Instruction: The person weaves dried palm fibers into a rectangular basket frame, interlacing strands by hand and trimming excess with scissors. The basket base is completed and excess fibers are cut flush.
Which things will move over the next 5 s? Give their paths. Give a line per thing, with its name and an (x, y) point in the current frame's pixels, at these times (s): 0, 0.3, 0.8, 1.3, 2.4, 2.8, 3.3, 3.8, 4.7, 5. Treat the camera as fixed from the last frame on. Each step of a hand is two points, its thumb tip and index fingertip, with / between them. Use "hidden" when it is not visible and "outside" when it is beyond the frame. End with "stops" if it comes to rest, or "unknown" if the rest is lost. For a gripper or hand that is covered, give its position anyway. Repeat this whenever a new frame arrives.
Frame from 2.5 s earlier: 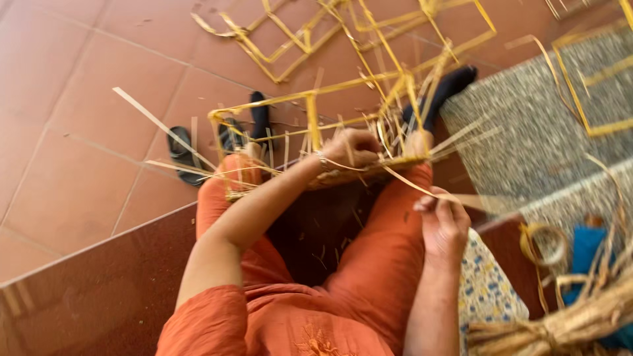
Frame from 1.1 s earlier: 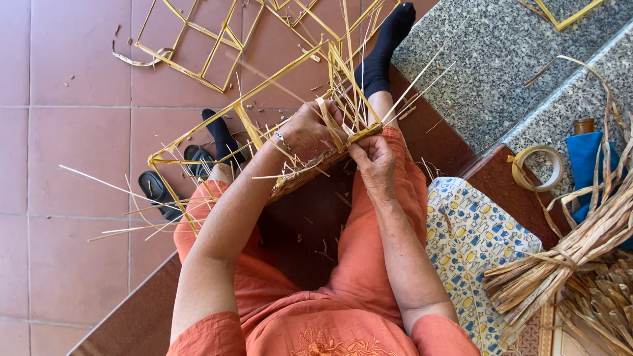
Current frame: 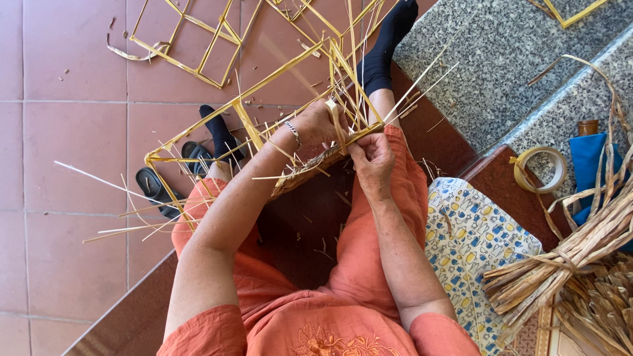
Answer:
flat dried palm fiber weaving strand: (337, 124) (333, 125) (333, 127) (330, 134) (362, 148) (354, 161) (361, 163) (365, 157) (351, 139) (336, 131)
left hand: (349, 140)/(345, 133) (348, 136)/(346, 134) (350, 137)/(345, 135) (345, 141)/(348, 139) (342, 148)/(343, 145) (333, 134)/(337, 142) (332, 132)/(337, 144) (329, 126)/(334, 136) (341, 144)/(339, 113) (345, 137)/(346, 129)
right hand: (351, 144)/(360, 144) (350, 142)/(359, 143) (352, 142)/(361, 142) (354, 147)/(361, 143) (366, 156)/(376, 143) (350, 167)/(361, 174) (367, 171)/(375, 175) (377, 163)/(381, 170) (359, 157)/(364, 176) (369, 142)/(365, 146)

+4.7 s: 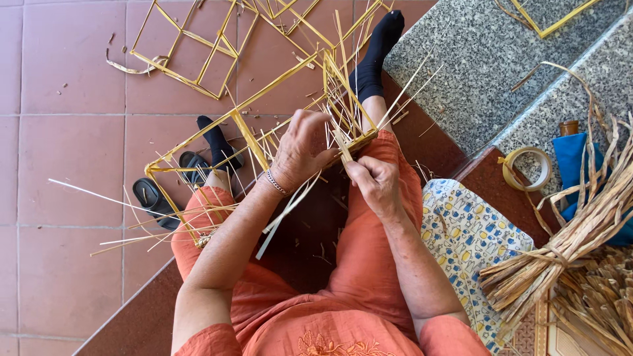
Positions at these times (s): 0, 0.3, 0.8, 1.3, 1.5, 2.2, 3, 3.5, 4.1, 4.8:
flat dried palm fiber weaving strand: (342, 146) (327, 140) (325, 135) (336, 132) (324, 139) (372, 173) (356, 162) (352, 143) (332, 136) (335, 138)
left hand: (333, 151)/(330, 121) (336, 145)/(337, 137) (341, 143)/(335, 137) (343, 143)/(337, 136) (341, 148)/(341, 144) (332, 154)/(346, 149) (341, 157)/(340, 151) (343, 141)/(338, 121) (342, 132)/(344, 126) (345, 146)/(345, 139)
right hand: (351, 164)/(356, 182) (360, 149)/(356, 153) (345, 150)/(353, 149) (345, 149)/(353, 149) (348, 156)/(352, 152) (405, 195)/(407, 196) (369, 172)/(371, 171) (372, 158)/(370, 174) (352, 148)/(358, 145) (351, 149)/(358, 147)

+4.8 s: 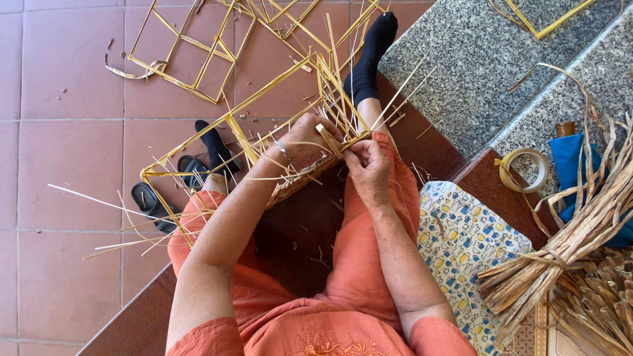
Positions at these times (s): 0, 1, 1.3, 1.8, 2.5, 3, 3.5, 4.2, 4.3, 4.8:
flat dried palm fiber weaving strand: (329, 140) (355, 144) (373, 153) (355, 149) (357, 150) (356, 144) (341, 128) (327, 128) (328, 132) (329, 135)
left hand: (339, 149)/(339, 142) (340, 130)/(344, 124) (336, 143)/(344, 138) (344, 150)/(343, 143) (345, 142)/(341, 138) (327, 125)/(336, 114) (335, 135)/(338, 114) (336, 125)/(335, 123) (340, 131)/(336, 128) (342, 140)/(335, 133)
right hand: (345, 151)/(352, 149) (372, 152)/(376, 153) (402, 165)/(408, 163) (374, 145)/(393, 127) (362, 154)/(363, 154) (375, 142)/(368, 147) (348, 133)/(349, 147) (351, 140)/(358, 136) (348, 140)/(356, 137) (344, 140)/(353, 139)

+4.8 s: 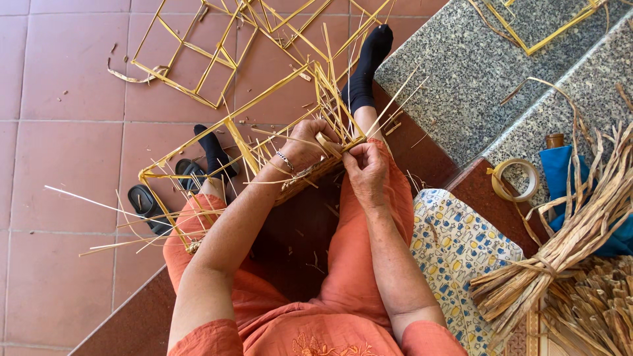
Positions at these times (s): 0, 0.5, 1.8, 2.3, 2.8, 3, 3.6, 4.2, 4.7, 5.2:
flat dried palm fiber weaving strand: (327, 144) (325, 147) (330, 140) (343, 140) (333, 142) (334, 145) (359, 158) (358, 155) (355, 152) (340, 170)
left hand: (341, 149)/(334, 142) (339, 146)/(337, 143) (342, 142)/(340, 141) (345, 146)/(345, 141) (342, 149)/(344, 143) (339, 149)/(348, 142) (348, 149)/(348, 143) (339, 148)/(339, 153) (331, 150)/(333, 153) (330, 150)/(334, 153)
right hand: (343, 149)/(351, 149) (344, 152)/(350, 147) (350, 151)/(359, 148) (349, 150)/(358, 149) (351, 155)/(357, 151) (349, 153)/(352, 157) (375, 165)/(377, 168) (360, 161)/(368, 151) (355, 157)/(362, 156) (334, 181)/(342, 187)

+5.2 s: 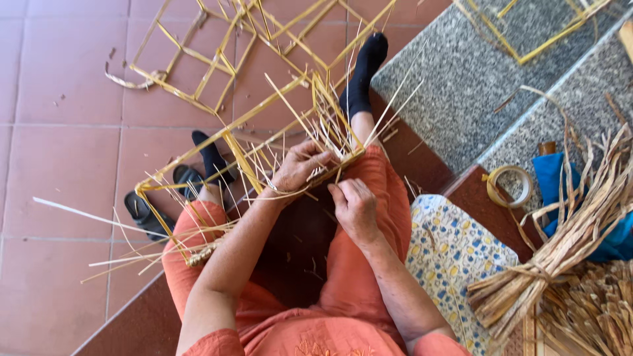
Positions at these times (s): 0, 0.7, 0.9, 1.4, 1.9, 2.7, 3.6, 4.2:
flat dried palm fiber weaving strand: (338, 175) (347, 143) (335, 145) (335, 144) (326, 148) (332, 148) (357, 161) (345, 189)
left hand: (328, 155)/(332, 158) (338, 146)/(332, 133) (332, 145)/(319, 129) (335, 144)/(328, 145) (339, 146)/(336, 143) (339, 148)/(339, 143) (332, 160)/(346, 152) (338, 162)/(338, 157)
right hand: (332, 186)/(341, 193) (349, 157)/(347, 164) (345, 150)/(349, 162) (355, 145)/(354, 144) (346, 158)/(354, 156) (344, 162)/(351, 157) (370, 174)/(375, 160) (351, 161)/(360, 162)

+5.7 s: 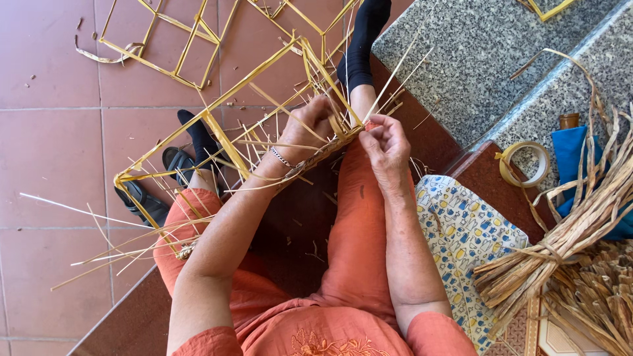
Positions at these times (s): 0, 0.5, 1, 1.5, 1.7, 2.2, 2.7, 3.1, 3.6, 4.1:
flat dried palm fiber weaving strand: (335, 125) (339, 126) (345, 113) (348, 115) (345, 122) (341, 122) (345, 123) stops
left hand: (334, 114)/(335, 110) (351, 121)/(346, 117) (356, 112)/(354, 111) (359, 113)/(348, 110) (356, 120)/(349, 118) (352, 122)/(347, 120) (352, 121)/(352, 124) (350, 119)/(352, 126) (352, 125)/(342, 123) (342, 128)/(353, 121)
right hand: (364, 131)/(371, 120) (357, 130)/(360, 121) (356, 122)/(360, 113) (356, 121)/(362, 113) (359, 127)/(368, 119) (356, 133)/(363, 129) (357, 134)/(361, 130) (356, 132)/(365, 131) (356, 136)/(362, 132) (356, 133)/(360, 135)

